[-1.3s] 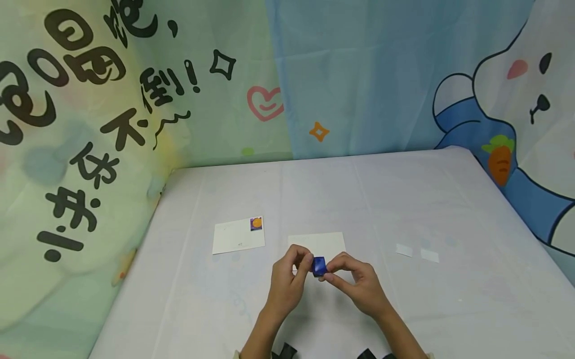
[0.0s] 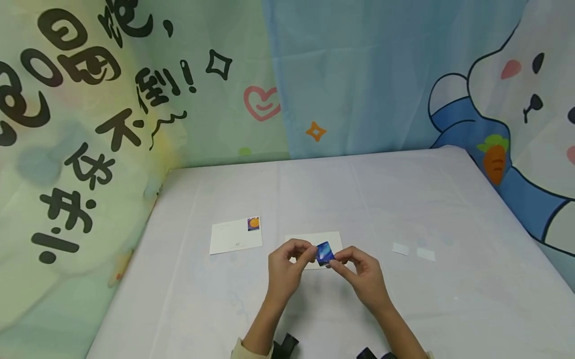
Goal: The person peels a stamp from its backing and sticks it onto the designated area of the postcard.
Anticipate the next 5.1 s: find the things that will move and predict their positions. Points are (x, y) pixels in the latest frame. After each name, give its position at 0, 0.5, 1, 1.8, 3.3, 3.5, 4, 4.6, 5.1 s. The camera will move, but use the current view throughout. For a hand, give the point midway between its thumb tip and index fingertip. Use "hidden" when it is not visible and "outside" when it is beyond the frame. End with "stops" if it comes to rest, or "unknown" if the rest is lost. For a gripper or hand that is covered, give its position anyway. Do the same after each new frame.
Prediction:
blue stamp: (324, 253) (332, 245) (334, 238) stops
left hand: (325, 246) (333, 240) (336, 231) (337, 229) (336, 233) stops
right hand: (341, 258) (350, 247) (350, 243) (350, 241) (349, 245) stops

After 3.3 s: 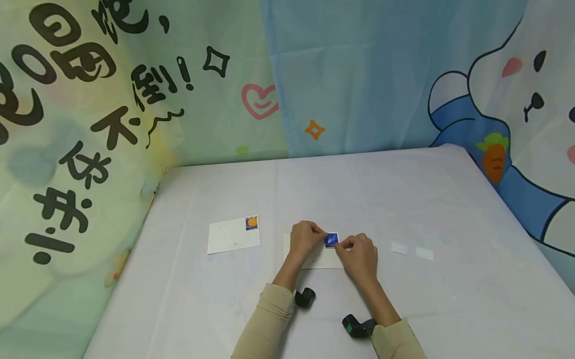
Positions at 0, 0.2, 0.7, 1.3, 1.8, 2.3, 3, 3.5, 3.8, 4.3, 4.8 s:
left hand: (334, 233) (334, 232) (334, 232) (333, 233) (334, 233) (333, 232) (331, 229) (330, 227) (325, 228) (318, 239) (317, 247)
right hand: (348, 244) (348, 244) (347, 244) (347, 244) (348, 246) (348, 247) (348, 246) (349, 246) (349, 243) (335, 248) (333, 252)

